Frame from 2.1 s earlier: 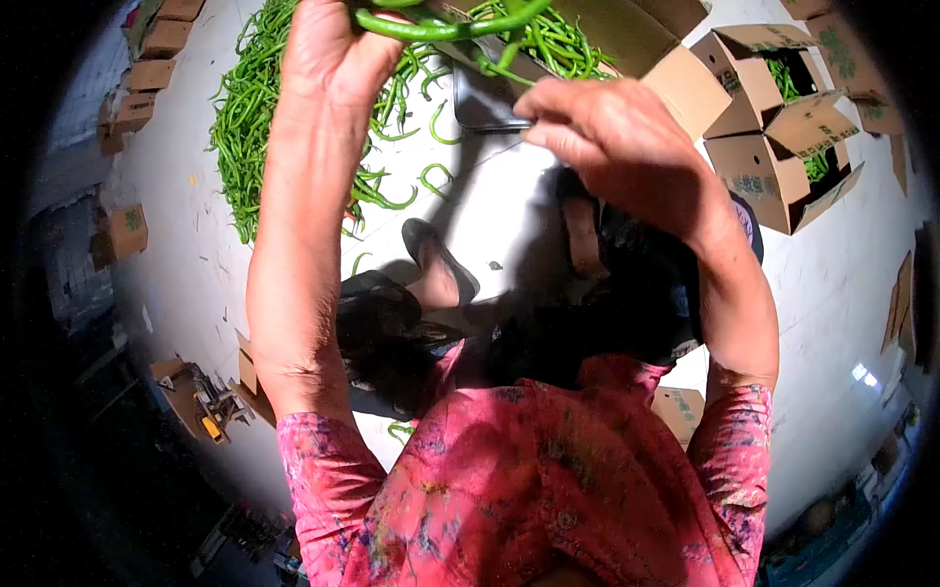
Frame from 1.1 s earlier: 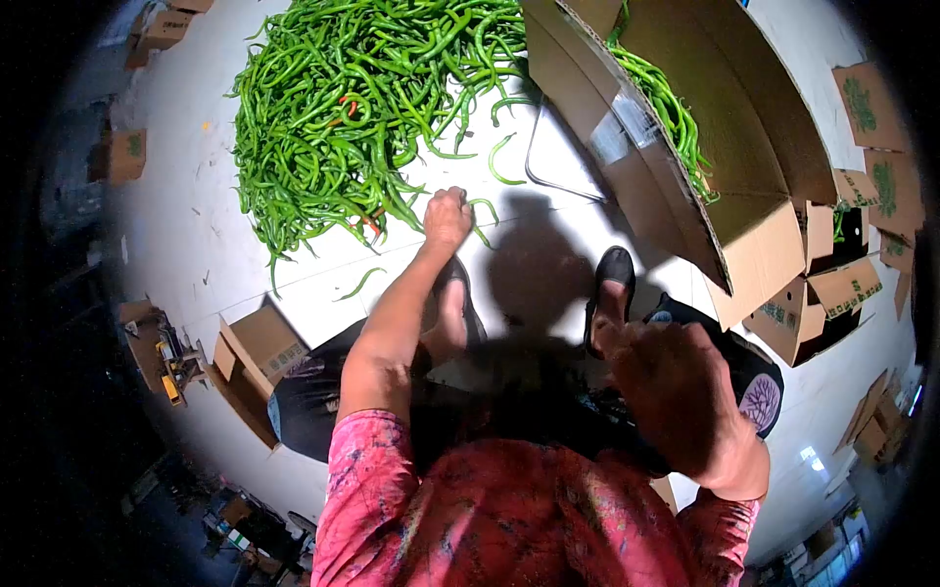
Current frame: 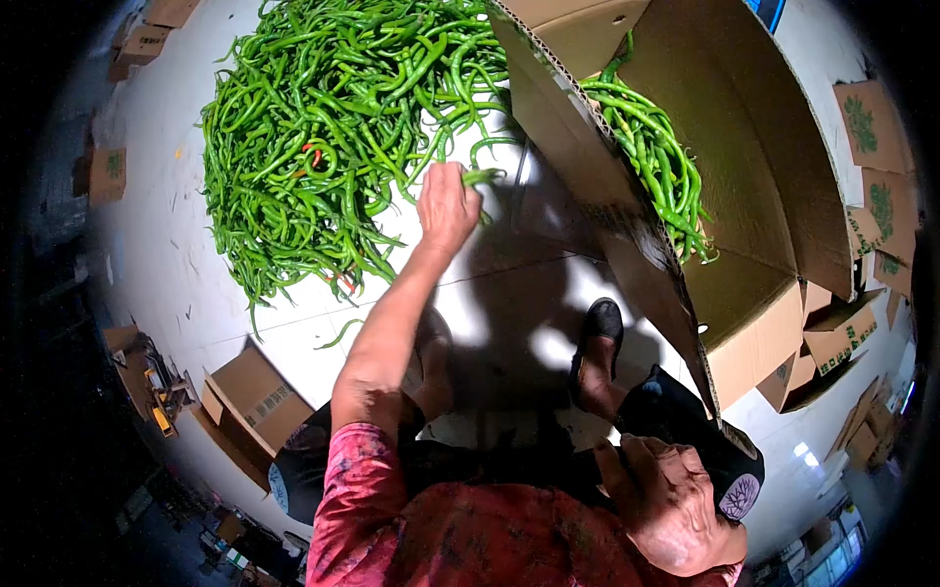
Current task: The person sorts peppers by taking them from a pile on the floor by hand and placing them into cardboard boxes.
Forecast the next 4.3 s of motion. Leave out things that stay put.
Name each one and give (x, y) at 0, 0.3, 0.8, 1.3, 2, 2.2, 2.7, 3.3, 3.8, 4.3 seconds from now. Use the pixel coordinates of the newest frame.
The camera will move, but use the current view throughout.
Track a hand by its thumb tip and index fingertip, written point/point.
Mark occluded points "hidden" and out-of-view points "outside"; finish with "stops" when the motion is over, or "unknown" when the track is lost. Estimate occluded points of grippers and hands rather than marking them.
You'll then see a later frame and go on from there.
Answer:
handful of green peppers: (476, 179) (485, 134) (469, 108) (438, 182) (290, 491) (359, 539) (400, 507) (312, 466) (444, 482) (470, 453)
left hand: (468, 190)/(460, 179) (473, 141)/(471, 103) (471, 132)/(473, 115) (426, 191)/(423, 167) (260, 498)/(298, 439) (311, 549)/(366, 490) (352, 488)/(367, 422) (280, 469)/(286, 426) (451, 475)/(468, 427) (479, 486)/(477, 413)

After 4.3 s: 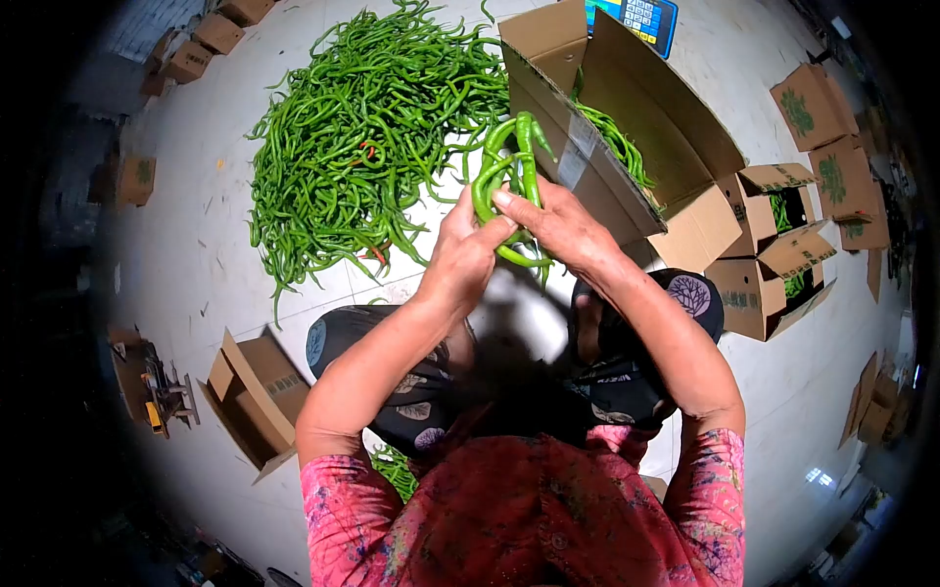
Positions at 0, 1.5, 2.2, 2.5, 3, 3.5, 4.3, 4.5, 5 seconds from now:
handful of green peppers: (507, 191) (535, 175) hidden hidden hidden hidden hidden hidden hidden
left hand: (513, 220)/(508, 179) (514, 142)/(546, 101) (527, 208)/(538, 215) (609, 290)/(607, 297) (612, 332)/(613, 326) (586, 321)/(588, 310) (343, 208)/(340, 197) (339, 168)/(327, 149) (342, 157)/(335, 119)
right hand: (504, 196)/(493, 184) (756, 194)/(735, 188) (770, 213)/(750, 200) (758, 213)/(737, 202) (738, 205)/(718, 207) (642, 188)/(626, 196) (451, 269)/(450, 251) (482, 271)/(452, 246) (474, 250)/(453, 225)

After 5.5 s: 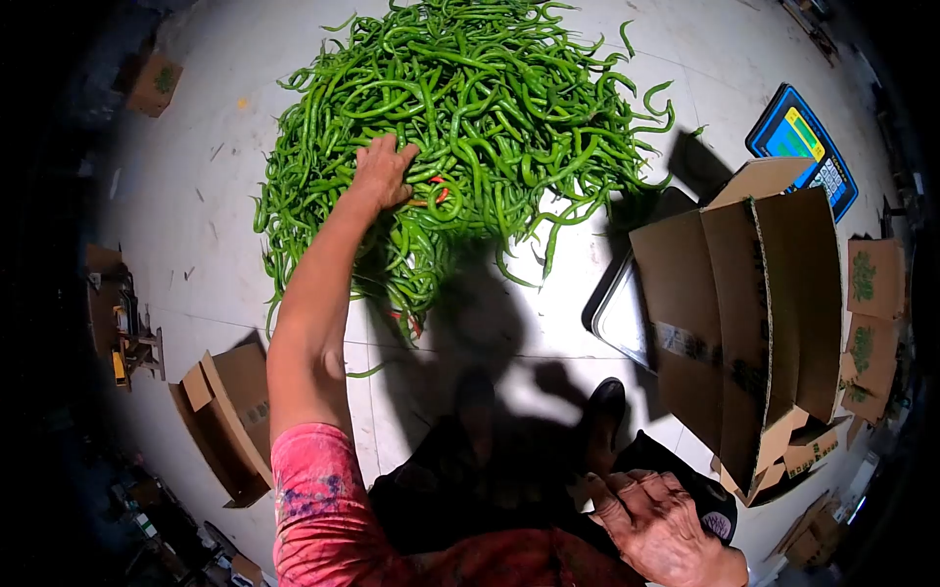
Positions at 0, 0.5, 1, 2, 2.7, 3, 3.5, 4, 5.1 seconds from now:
bunch of long green peppers: hidden hidden (413, 81) (408, 122) (314, 195) (309, 360) (550, 540) (576, 569) (551, 534)
long curved green pepper: hidden hidden hidden hidden hidden (723, 415) hidden hidden (827, 528)
left hand: (405, 189)/(412, 148) (412, 130)/(422, 78) (414, 119)/(433, 83) (407, 152)/(426, 113) (279, 191)/(253, 162) (185, 356)/(170, 262) outside/(426, 499) outside/(517, 535) (536, 556)/(522, 479)
right hand: (608, 513)/(598, 474) (613, 482)/(603, 439) (623, 478)/(614, 434) (623, 491)/(608, 451) (628, 512)/(616, 484) (643, 516)/(634, 486) (674, 529)/(675, 528) (623, 558)/(665, 530) (768, 507)/(777, 480)

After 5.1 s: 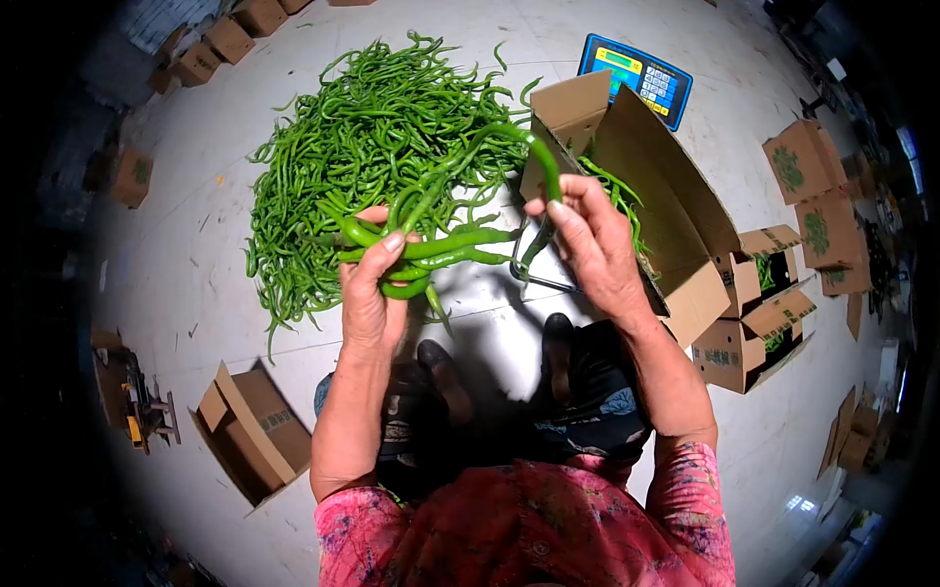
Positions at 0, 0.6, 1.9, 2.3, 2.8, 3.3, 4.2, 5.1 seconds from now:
bunch of long green peppers: (411, 249) (418, 251) (428, 271) (429, 276) (425, 276) (439, 271) (440, 270) (426, 274)
long curved green pepper: (540, 150) (685, 175) (655, 270) (655, 270) hidden hidden hidden hidden
hooked green pepper: hidden hidden (455, 272) (519, 204) (673, 148) hidden hidden hidden
left hand: (394, 240)/(384, 212) (377, 235)/(375, 208) (412, 255)/(420, 220) (431, 262)/(436, 235) (409, 253)/(417, 229) (422, 251)/(431, 229) (423, 248)/(437, 225) (384, 265)/(412, 210)
right hand: (555, 205)/(550, 190) (726, 178)/(719, 177) (472, 300)/(467, 263) (536, 219)/(499, 211) (663, 179)/(667, 157) (662, 220)/(671, 206) (628, 232)/(629, 208) (445, 317)/(429, 258)

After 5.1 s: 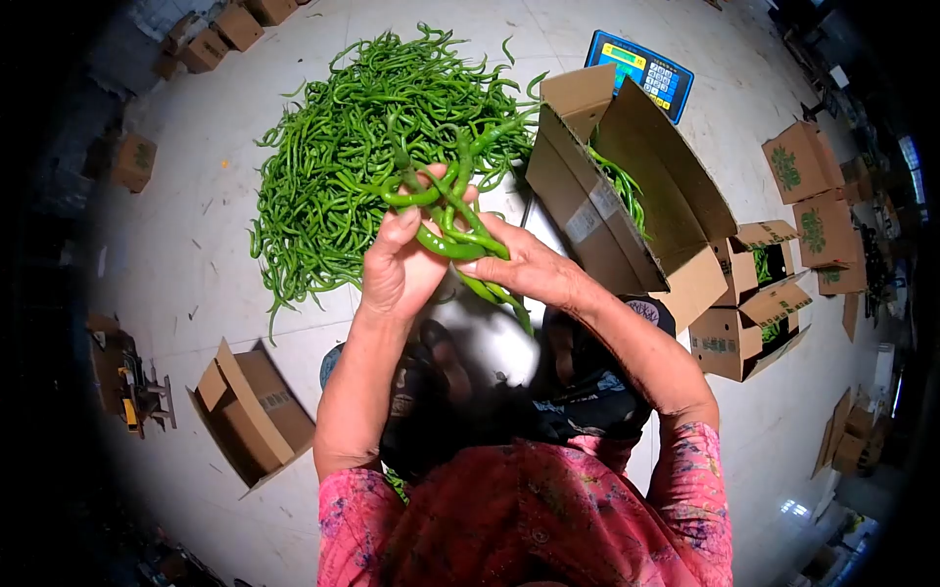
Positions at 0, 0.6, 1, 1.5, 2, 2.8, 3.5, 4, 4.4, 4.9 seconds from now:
bunch of long green peppers: (448, 227) (467, 252) (544, 244) (674, 208) (696, 224) (728, 209) (708, 226) (670, 200) (689, 239) (696, 229)
thin green pepper: hidden (418, 177) (418, 169) (503, 32) hidden hidden hidden hidden hidden hidden
pair of curved green peppers: hidden hidden hidden (628, 197) (658, 224) (537, 153) hidden hidden hidden hidden
bent green pepper: hidden hidden hidden (645, 125) (672, 148) (737, 141) (676, 182) (635, 174) (586, 149) hidden
left hand: (413, 212)/(438, 169) (399, 190)/(408, 173) (374, 165)/(378, 152) (511, 44)/(504, 29) (660, 186)/(654, 180) (538, 155)/(540, 143) (684, 137)/(680, 117) (635, 129)/(648, 143) (587, 125)/(588, 123) (654, 165)/(652, 162)
right hand: (464, 269)/(448, 218) (487, 278)/(475, 264) (573, 249)/(540, 236) (689, 214)/(659, 196) (706, 222)/(681, 211) (729, 193)/(706, 170) (714, 248)/(664, 228) (651, 206)/(651, 170) (700, 199)/(675, 185) (706, 196)/(672, 194)

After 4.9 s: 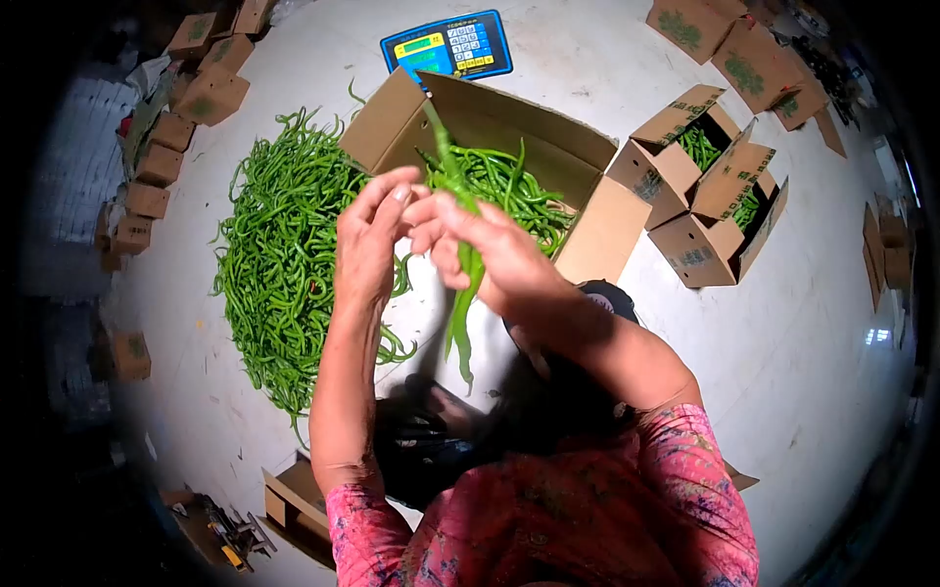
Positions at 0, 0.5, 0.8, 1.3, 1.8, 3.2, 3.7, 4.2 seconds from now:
long arched green pepper: hidden (449, 286) (375, 241) (422, 130) hidden hidden hidden hidden
slender green pepper: hidden hidden (453, 244) (423, 244) (493, 187) hidden hidden hidden
left hand: (405, 188)/(416, 176) (451, 297)/(444, 277) (378, 256)/(390, 242) (372, 172)/(387, 141) (446, 277)/(444, 252) (340, 370)/(340, 367) (310, 313)/(309, 308) (292, 219)/(289, 199)
right hand: (447, 194)/(412, 221) (455, 174)/(422, 195) (415, 234)/(403, 241) (412, 278)/(378, 283) (464, 179)/(437, 182) (425, 354)/(393, 333) (410, 365)/(383, 349) (407, 353)/(382, 323)

